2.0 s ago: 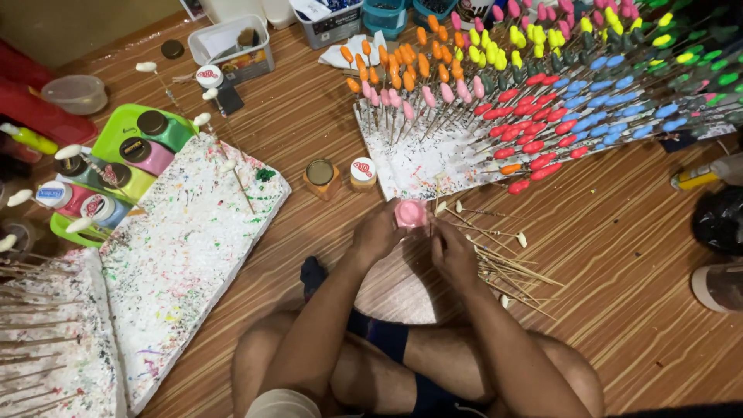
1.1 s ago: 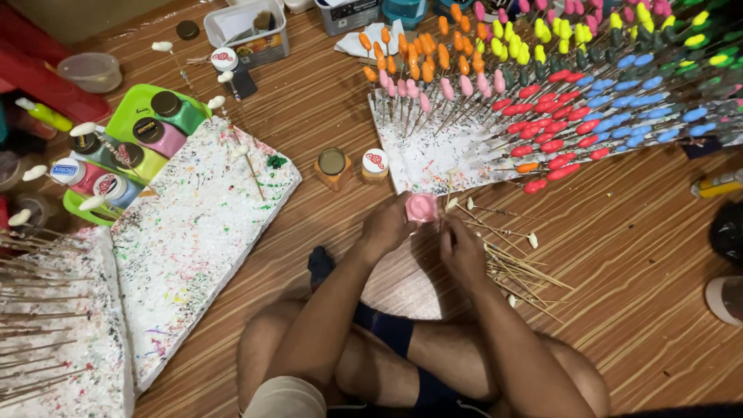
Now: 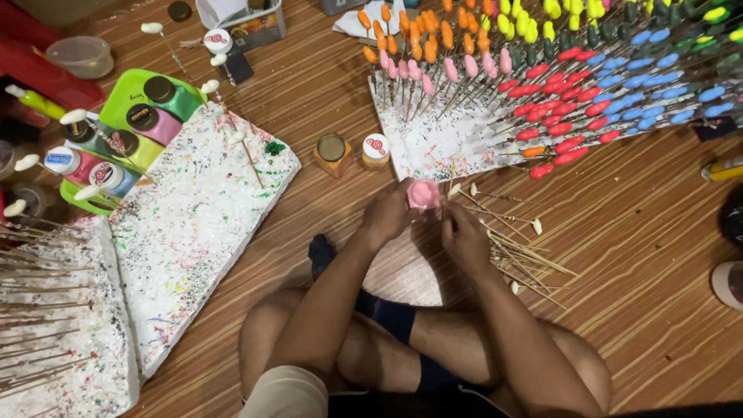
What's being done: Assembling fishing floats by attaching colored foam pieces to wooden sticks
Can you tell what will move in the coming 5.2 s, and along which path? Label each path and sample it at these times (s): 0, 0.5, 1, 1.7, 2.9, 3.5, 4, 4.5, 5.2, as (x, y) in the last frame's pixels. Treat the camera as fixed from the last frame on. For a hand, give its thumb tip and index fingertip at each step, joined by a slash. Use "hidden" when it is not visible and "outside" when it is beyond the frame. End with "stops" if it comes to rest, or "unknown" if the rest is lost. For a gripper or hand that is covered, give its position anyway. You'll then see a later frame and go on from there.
pink-tipped float stick: (441, 209) (441, 202) (444, 205) (440, 208) (449, 210) (440, 206) (438, 208) (450, 200) (459, 195)
left hand: (416, 212)/(412, 182) (415, 212)/(411, 181) (416, 213)/(411, 181) (415, 212)/(411, 182) (418, 215)/(413, 183) (417, 213)/(412, 182) (416, 212)/(411, 180) (417, 211)/(407, 174) (412, 181)/(398, 161)
right hand: (448, 218)/(442, 207) (448, 220)/(442, 208) (453, 218)/(446, 202) (446, 223)/(440, 208) (457, 213)/(452, 203) (444, 220)/(438, 201) (442, 221)/(435, 208) (461, 208)/(456, 196) (469, 201)/(466, 192)

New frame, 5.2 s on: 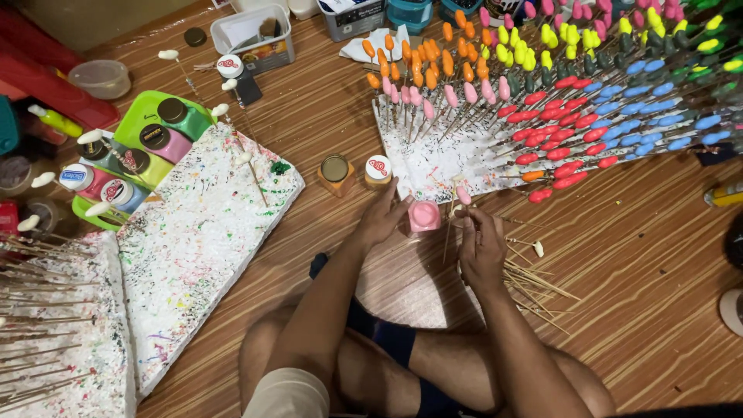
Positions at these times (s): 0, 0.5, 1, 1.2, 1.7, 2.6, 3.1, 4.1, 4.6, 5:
pink-tipped float stick: (457, 214) (468, 214) (471, 198) (455, 178) (438, 182) (397, 127) (397, 126) (397, 132) stops
left hand: (412, 200)/(398, 181) (405, 182)/(384, 167) (405, 180)/(404, 167) (429, 195)/(435, 179) (421, 179)/(423, 173) (398, 140)/(397, 135) (398, 140)/(397, 137) (404, 222)/(402, 200) (430, 246)/(434, 223) (435, 245)/(439, 224)
right hand: (467, 220)/(464, 211) (468, 218)/(466, 210) (468, 200)/(466, 192) (446, 178)/(447, 171) (431, 174)/(429, 168) (444, 183)/(445, 170) (445, 181)/(445, 169) (501, 246)/(498, 230) (513, 251)/(512, 237) (481, 261)/(481, 241)

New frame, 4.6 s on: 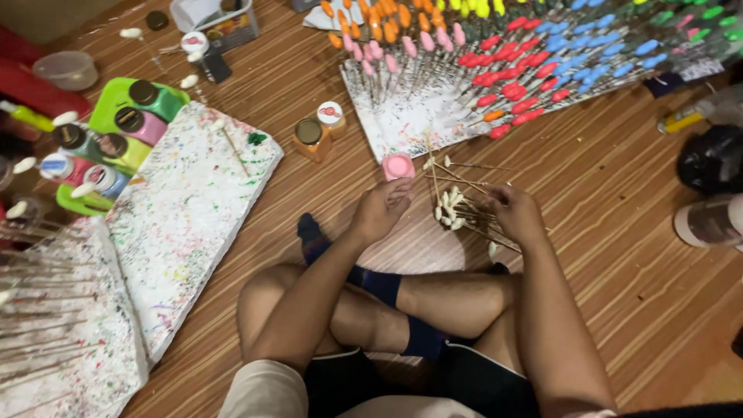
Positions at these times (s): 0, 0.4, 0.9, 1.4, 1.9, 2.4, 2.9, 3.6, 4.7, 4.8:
pink-tipped float stick: hidden hidden (472, 204) (418, 182) (410, 187) (439, 180) (440, 194) (443, 192) (440, 183) (439, 183)
left hand: (408, 202)/(410, 181) (413, 201)/(415, 181) (410, 200)/(415, 179) (391, 168)/(397, 157) (382, 160)/(388, 151) (384, 164)/(387, 157) (388, 165)/(391, 159) (387, 168)/(389, 163) (384, 186)/(388, 186) (383, 186)/(387, 184)
right hand: (489, 203)/(488, 190) (460, 216)/(459, 198) (466, 207)/(465, 197) (405, 189)/(422, 169) (418, 201)/(415, 188) (435, 189)/(431, 175) (427, 192)/(418, 187) (434, 190)/(424, 188) (423, 181)/(415, 180) (422, 182)/(414, 179)

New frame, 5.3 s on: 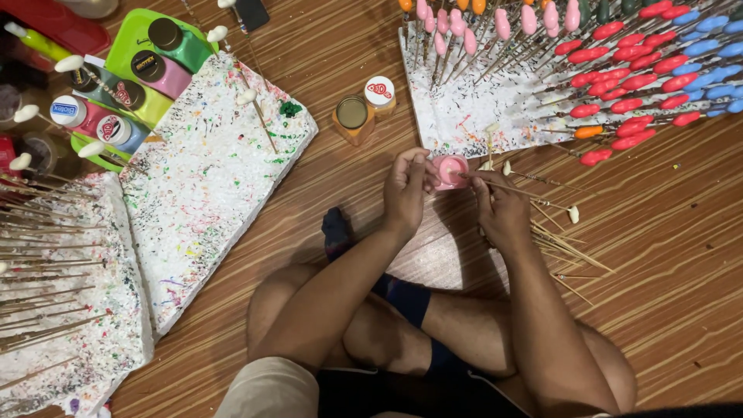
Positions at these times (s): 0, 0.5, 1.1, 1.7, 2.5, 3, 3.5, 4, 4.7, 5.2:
pink-tipped float stick: (502, 187) (503, 186) (505, 189) (497, 194) (464, 190) (467, 187) (474, 189) stops
left hand: (418, 157)/(428, 154) (432, 160)/(430, 149) (436, 160)/(442, 152) (463, 180)/(470, 183) (460, 188)/(465, 183) (441, 196)/(429, 159) stops
right hand: (476, 182)/(469, 177) (477, 181)/(469, 177) (499, 184)/(486, 179) (509, 197)/(498, 188) (465, 200)/(465, 172) (470, 198)/(466, 186) (478, 199)/(474, 186) stops

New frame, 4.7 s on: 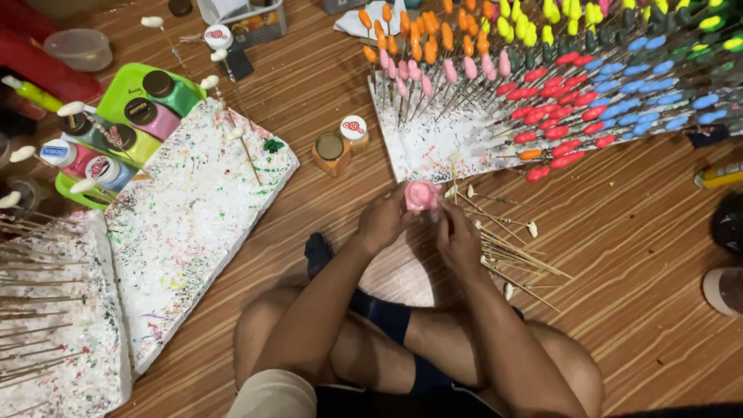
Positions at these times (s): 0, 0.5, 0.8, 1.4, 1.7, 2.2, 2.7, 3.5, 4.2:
pink-tipped float stick: (440, 206) (442, 203) (441, 205) (436, 207) (435, 208) (433, 209) (442, 202) (434, 201) (397, 170)
left hand: (410, 213)/(405, 184) (410, 214)/(405, 184) (410, 213)/(404, 184) (410, 213)/(406, 184) (410, 213)/(406, 185) (411, 212)/(405, 183) (423, 220)/(420, 210) (430, 210)/(433, 207) (393, 180)/(404, 171)
right hand: (443, 216)/(438, 201) (445, 215)/(441, 203) (440, 215)/(435, 205) (439, 218)/(434, 206) (435, 219)/(430, 207) (433, 216)/(428, 204) (440, 213)/(443, 199) (453, 206)/(460, 209) (456, 196)/(446, 195)

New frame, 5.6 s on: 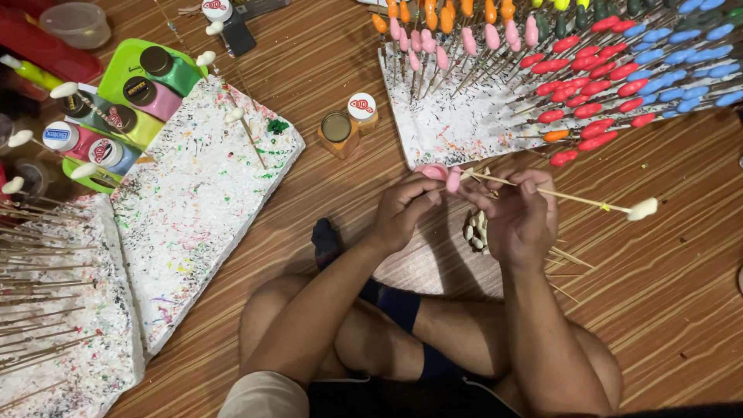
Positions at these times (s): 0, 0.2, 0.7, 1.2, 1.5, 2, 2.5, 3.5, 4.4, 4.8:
pink-tipped float stick: (449, 186) (450, 187) (451, 186) (451, 187) (452, 188) (430, 169) (439, 178) (453, 190) stops
white foam float stick with yellow bead: (563, 195) (568, 199) (566, 197) (566, 199) (573, 202) (504, 189) (538, 187) (556, 196) (566, 199) (571, 201)
left hand: (436, 196)/(443, 202) (439, 195)/(445, 203) (438, 195)/(444, 203) (437, 196)/(445, 203) (439, 197)/(445, 202) (417, 179)/(431, 175) (433, 186)/(448, 186) (442, 196)/(454, 198) stops
right hand: (536, 182)/(521, 177) (534, 182)/(520, 179) (528, 179)/(515, 178) (530, 181)/(517, 180) (544, 179)/(531, 174) (461, 183)/(455, 182) (509, 171)/(499, 168) (542, 186)/(527, 184) (548, 187)/(531, 184) (542, 188)/(526, 186)

